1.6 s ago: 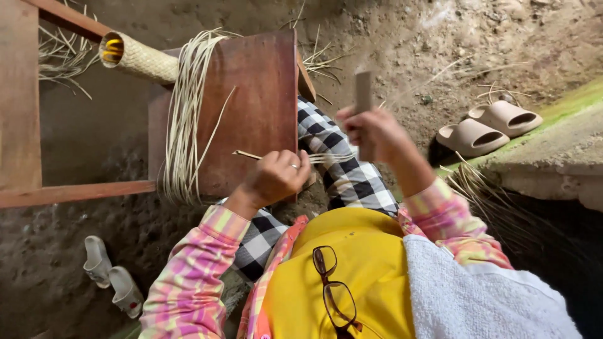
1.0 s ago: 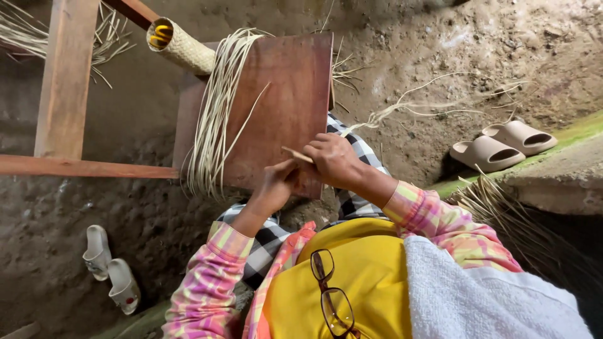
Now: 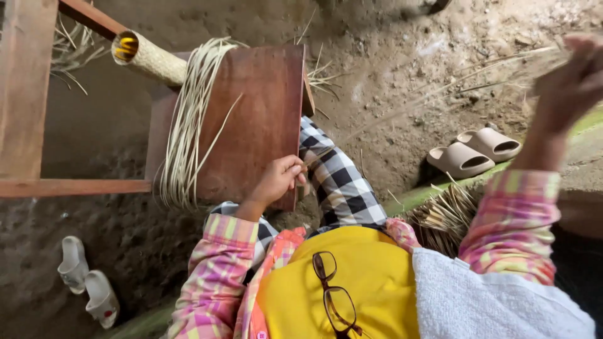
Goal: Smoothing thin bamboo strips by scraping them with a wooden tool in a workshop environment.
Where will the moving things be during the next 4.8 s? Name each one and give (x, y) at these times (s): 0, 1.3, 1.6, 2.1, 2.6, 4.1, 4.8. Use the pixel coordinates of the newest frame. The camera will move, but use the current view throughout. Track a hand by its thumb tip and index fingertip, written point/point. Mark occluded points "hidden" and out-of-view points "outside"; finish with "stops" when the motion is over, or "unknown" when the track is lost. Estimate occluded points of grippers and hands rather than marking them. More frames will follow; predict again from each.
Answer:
flat wooden scraping tool: hidden (312, 153) (306, 153) (364, 111) hidden (363, 107) (317, 135)
small bunch of thin bamboo strips: (386, 118) (357, 144) (362, 146) (350, 160) (302, 99) (345, 153) (321, 167)
left hand: (302, 170)/(308, 172) (307, 174)/(303, 175) (303, 180)/(306, 188) (290, 256)/(280, 270) (242, 191)/(245, 193) (306, 205)/(306, 211) (308, 223)/(310, 236)

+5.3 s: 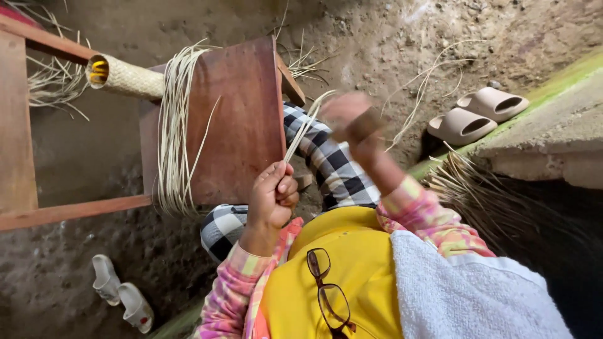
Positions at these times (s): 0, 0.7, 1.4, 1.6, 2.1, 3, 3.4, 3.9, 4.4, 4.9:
flat wooden scraping tool: (363, 126) (384, 58) (264, 133) (302, 105) (290, 126) (280, 154) (286, 150) (336, 92) (322, 108) (307, 125)
small bunch of thin bamboo strips: (311, 115) (342, 118) (317, 144) (294, 145) (246, 141) (268, 179) (266, 181) (247, 177) (270, 159) (276, 158)
left hand: (284, 164)/(290, 172) (287, 199)/(293, 208) (263, 207)/(271, 218) (228, 240)/(238, 250) (206, 197)/(217, 175) (285, 181)/(285, 190) (285, 182)/(286, 190) (242, 187)/(244, 192) (265, 164)/(267, 162) (277, 159)/(278, 164)
right hand: (364, 120)/(330, 115) (364, 62)/(371, 77) (264, 146)/(274, 152) (294, 107)/(298, 119) (287, 129)/(298, 136) (281, 159)/(288, 160) (284, 155)/(295, 162) (336, 104)/(345, 114) unknown

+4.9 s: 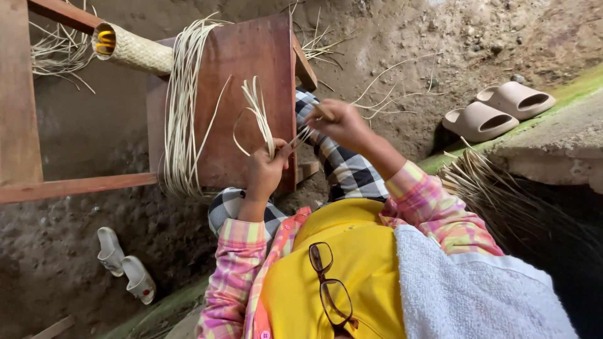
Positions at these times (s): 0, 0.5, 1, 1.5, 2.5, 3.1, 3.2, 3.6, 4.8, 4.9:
flat wooden scraping tool: (323, 113) (308, 140) (308, 150) (302, 158) (314, 153) (313, 154) (313, 153) (315, 150) (314, 144) (318, 126)
small bunch of thin bamboo strips: (287, 145) (285, 147) (286, 153) (282, 158) (291, 156) (289, 158) (288, 158) (289, 159) (287, 152) (288, 152)
left hand: (289, 146)/(289, 152) (295, 153)/(297, 155) (303, 160)/(302, 159) (293, 168)/(294, 165) (301, 165)/(301, 168) (302, 169)/(300, 166) (302, 169)/(300, 164) (305, 168)/(303, 165) (292, 148)/(298, 155) (293, 149)/(297, 159)
right hand: (308, 126)/(309, 122) (304, 149)/(309, 142) (305, 158)/(310, 155) (299, 168)/(303, 164) (308, 165)/(307, 162) (311, 168)/(309, 159) (311, 167)/(309, 159) (317, 167)/(314, 160) (307, 139)/(303, 149) (310, 134)/(314, 144)

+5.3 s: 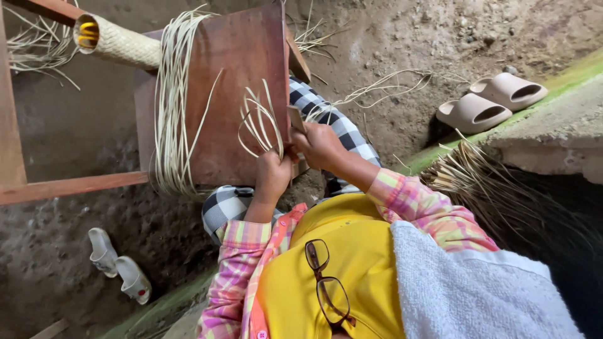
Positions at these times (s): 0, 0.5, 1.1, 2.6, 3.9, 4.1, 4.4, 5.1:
flat wooden scraping tool: (298, 126) (312, 98) (492, 25) (286, 135) (312, 150) (310, 133) (372, 61) (355, 103)
small bunch of thin bamboo strips: (282, 150) (288, 148) (277, 153) (278, 165) (280, 154) (281, 152) (290, 163) (287, 170)
left hand: (290, 146)/(294, 160) (288, 149)/(291, 162) (271, 155)/(274, 165) (293, 166)/(294, 178) (289, 149)/(295, 157) (292, 154)/(295, 160) (292, 172)/(295, 184) (292, 173)/(293, 179)
right hand: (292, 132)/(297, 144) (305, 105)/(318, 110) (480, 23)/(483, 41) (281, 144)/(294, 152) (298, 146)/(290, 146) (300, 129)/(303, 136) (373, 56)/(368, 62) (338, 104)/(342, 123)

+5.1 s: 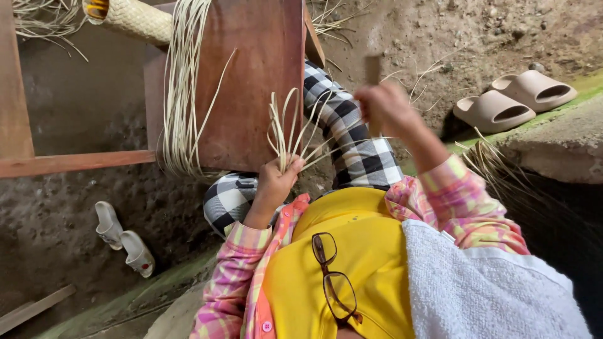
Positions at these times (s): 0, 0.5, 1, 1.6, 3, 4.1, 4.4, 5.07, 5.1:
flat wooden scraping tool: (374, 92) (290, 141) (321, 104) (492, 32) (493, 30) (320, 120) (404, 65) (310, 129) (304, 132)
small bunch of thin bamboo strips: (297, 158) (286, 157) (300, 162) (306, 164) (310, 175) (299, 161) (303, 168) (286, 159) (286, 158)
left hand: (302, 162)/(302, 168) (302, 167)/(298, 170) (307, 171)/(306, 181) (306, 172)/(305, 182) (311, 182)/(298, 195) (309, 165)/(303, 176) (298, 171)/(299, 179) (301, 161)/(301, 169) (301, 162)/(300, 169)
right hand: (357, 92)/(359, 113) (289, 148)/(300, 151) (318, 112)/(326, 121) (500, 16)/(476, 25) (479, 24)/(471, 47) (320, 136)/(330, 140) (393, 76)/(400, 71) (298, 144)/(301, 148) (297, 144)/(302, 149)

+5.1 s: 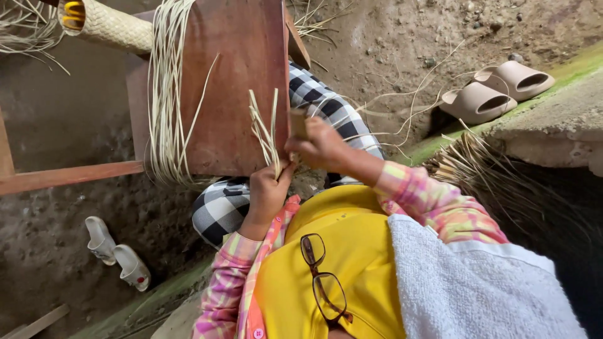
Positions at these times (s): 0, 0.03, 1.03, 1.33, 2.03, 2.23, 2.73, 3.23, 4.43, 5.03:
flat wooden scraping tool: (299, 132) (293, 134) (364, 94) (293, 135) (424, 56) (339, 128) (327, 105) (443, 37) (450, 44) (318, 159)
small bunch of thin bamboo strips: (277, 162) (277, 162) (288, 162) (274, 162) (280, 160) (281, 153) (289, 158) (290, 170) (293, 175) (287, 149)
left hand: (292, 164)/(292, 172) (292, 165)/(291, 172) (288, 166)/(291, 171) (291, 166)/(293, 174) (276, 165)/(284, 171) (281, 158)/(288, 159) (287, 161)/(292, 164) (281, 176)/(283, 174) (287, 179)/(287, 192) (292, 149)/(294, 159)
right hand: (288, 146)/(291, 150) (287, 147)/(292, 151) (353, 95)/(341, 106) (287, 143)/(293, 151) (413, 54)/(400, 65) (322, 125)/(308, 141) (316, 91)/(330, 106) (428, 38)/(424, 58) (442, 40)/(443, 62) (298, 148)/(294, 147)

